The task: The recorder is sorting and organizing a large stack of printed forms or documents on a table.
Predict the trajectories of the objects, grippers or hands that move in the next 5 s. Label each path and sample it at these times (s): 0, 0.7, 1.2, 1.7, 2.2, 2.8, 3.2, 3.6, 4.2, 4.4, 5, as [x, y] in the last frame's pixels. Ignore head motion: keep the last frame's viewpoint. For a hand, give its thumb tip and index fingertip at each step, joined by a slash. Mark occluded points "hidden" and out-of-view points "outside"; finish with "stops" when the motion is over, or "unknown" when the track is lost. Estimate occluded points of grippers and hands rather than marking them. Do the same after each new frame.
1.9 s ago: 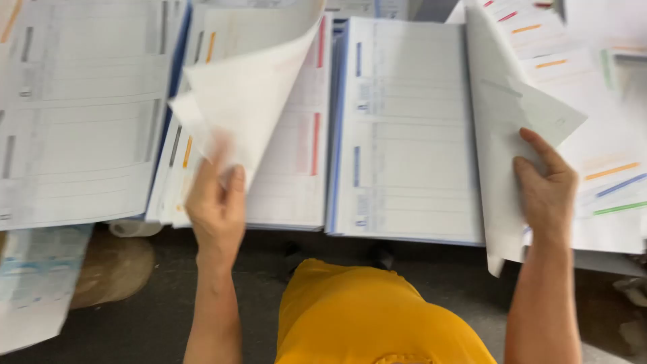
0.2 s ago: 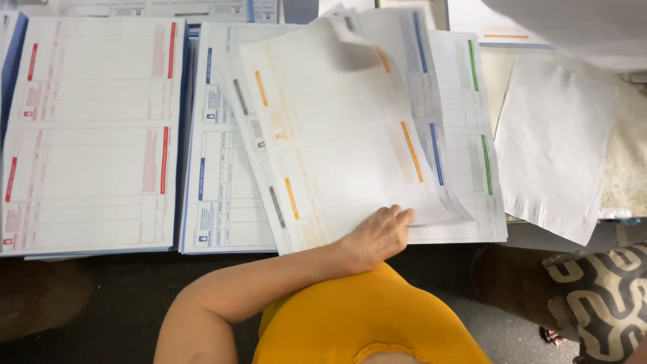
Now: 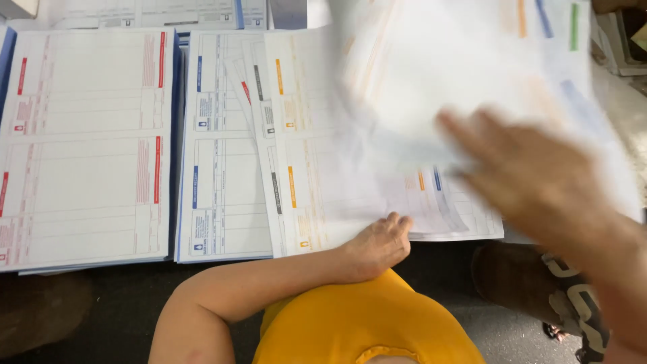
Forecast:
bundle of printed forms: [465, 81] [385, 125] [454, 87] [426, 153] [394, 152] [412, 127] [430, 102] [416, 93] [417, 99] [398, 93] [375, 86]
left hand: [382, 245]/[384, 239] [420, 166]/[411, 172] [345, 41]/[350, 29] [27, 155]/[4, 139] [274, 99]/[285, 106] [264, 73]/[268, 55] [264, 94]/[242, 49] [275, 109]/[243, 60] [270, 81]/[201, 6] [261, 79]/[236, 49] [242, 68]/[209, 26]
right hand: [460, 175]/[452, 133] [464, 125]/[439, 122] unknown

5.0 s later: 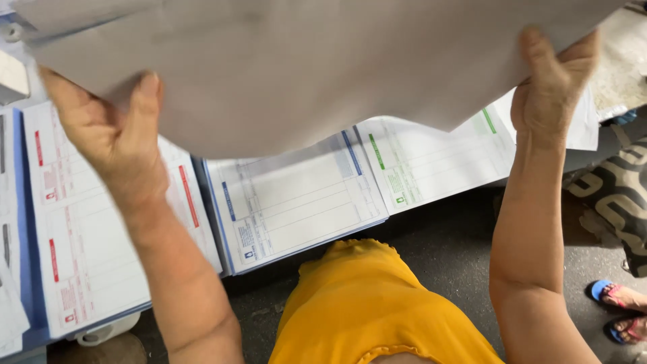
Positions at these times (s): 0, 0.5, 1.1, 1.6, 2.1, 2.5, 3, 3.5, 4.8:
bundle of printed forms: [313, 66] [294, 68] [581, 20] [594, 21] outside [565, 4] [489, 67] [489, 67] hidden
left hand: [168, 88]/[115, 56] [182, 116]/[167, 107] [308, 39]/[304, 17] [311, 59]/[308, 52] [308, 61]/[306, 53] [298, 60]/[298, 48] [275, 90]/[276, 89] [273, 84]/[273, 79] outside
right hand: [510, 44]/[532, 20] [449, 90]/[452, 76] [576, 131]/[577, 125] [571, 110]/[581, 115] [581, 102]/[605, 91] [591, 92]/[624, 84] unknown

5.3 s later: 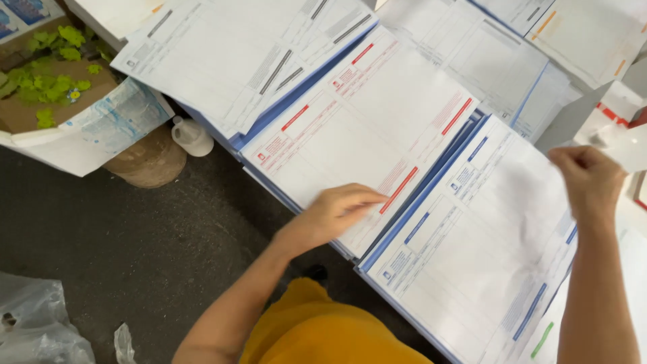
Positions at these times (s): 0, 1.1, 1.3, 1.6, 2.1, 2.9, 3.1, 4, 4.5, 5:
bundle of forms with orange top sheet: hidden outside outside outside outside outside outside outside [234, 31] outside
left hand: [371, 211]/[386, 200] [339, 315]/[358, 316] [310, 269]/[336, 257] [205, 156]/[216, 150] outside outside outside outside outside [136, 38]/[152, 31]
right hand: [556, 159]/[557, 160] [359, 341]/[366, 326] [294, 284]/[311, 264] [225, 193]/[231, 171] [193, 71]/[222, 53] outside outside [126, 47]/[139, 33] [176, 78]/[184, 78] [210, 44]/[201, 37]

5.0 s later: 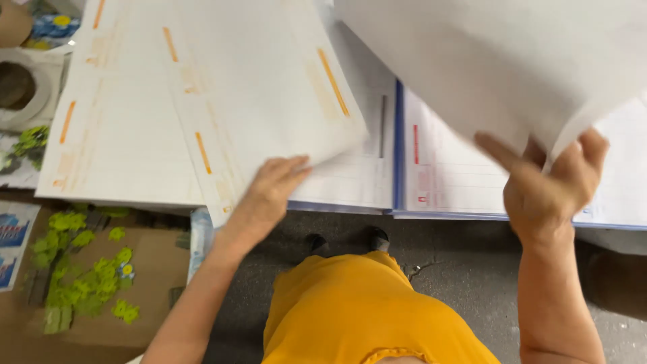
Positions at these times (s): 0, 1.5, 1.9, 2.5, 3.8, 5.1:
bundle of forms with orange top sheet: [495, 61] [581, 134] outside outside outside outside
set of forms with orange top sheet: [263, 91] [454, 128] [509, 135] [494, 148] outside outside
left hand: [290, 184]/[303, 165] [460, 184]/[485, 166] [520, 235]/[519, 226] [478, 199]/[467, 196] outside outside
right hand: [486, 145]/[489, 147] [640, 129]/outside outside [634, 240]/[644, 228] outside outside

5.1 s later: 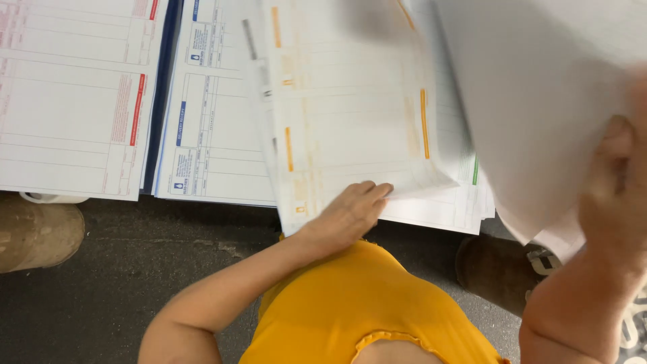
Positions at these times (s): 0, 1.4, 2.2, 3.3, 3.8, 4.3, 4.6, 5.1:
bundle of forms with orange top sheet: [541, 106] [501, 28] [481, 46] [603, 134] [603, 134] hidden hidden hidden
left hand: [365, 211]/[377, 203] outside [313, 28]/outside [290, 145]/[285, 135] [271, 164]/[259, 150] [47, 327]/[70, 338] outside outside
right hand: [495, 139]/[490, 113] outside [610, 83]/[640, 60] unknown

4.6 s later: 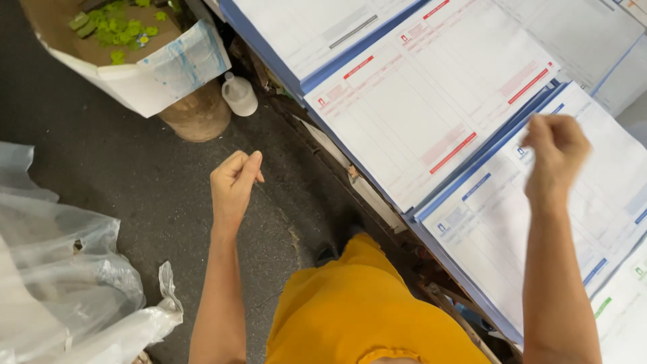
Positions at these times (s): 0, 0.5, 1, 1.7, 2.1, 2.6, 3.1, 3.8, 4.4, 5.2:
left hand: [257, 155]/[256, 178] [254, 78]/[248, 100] outside/[175, 13] outside outside outside outside outside outside outside
right hand: [535, 123]/[532, 126] outside outside outside outside outside outside outside outside outside

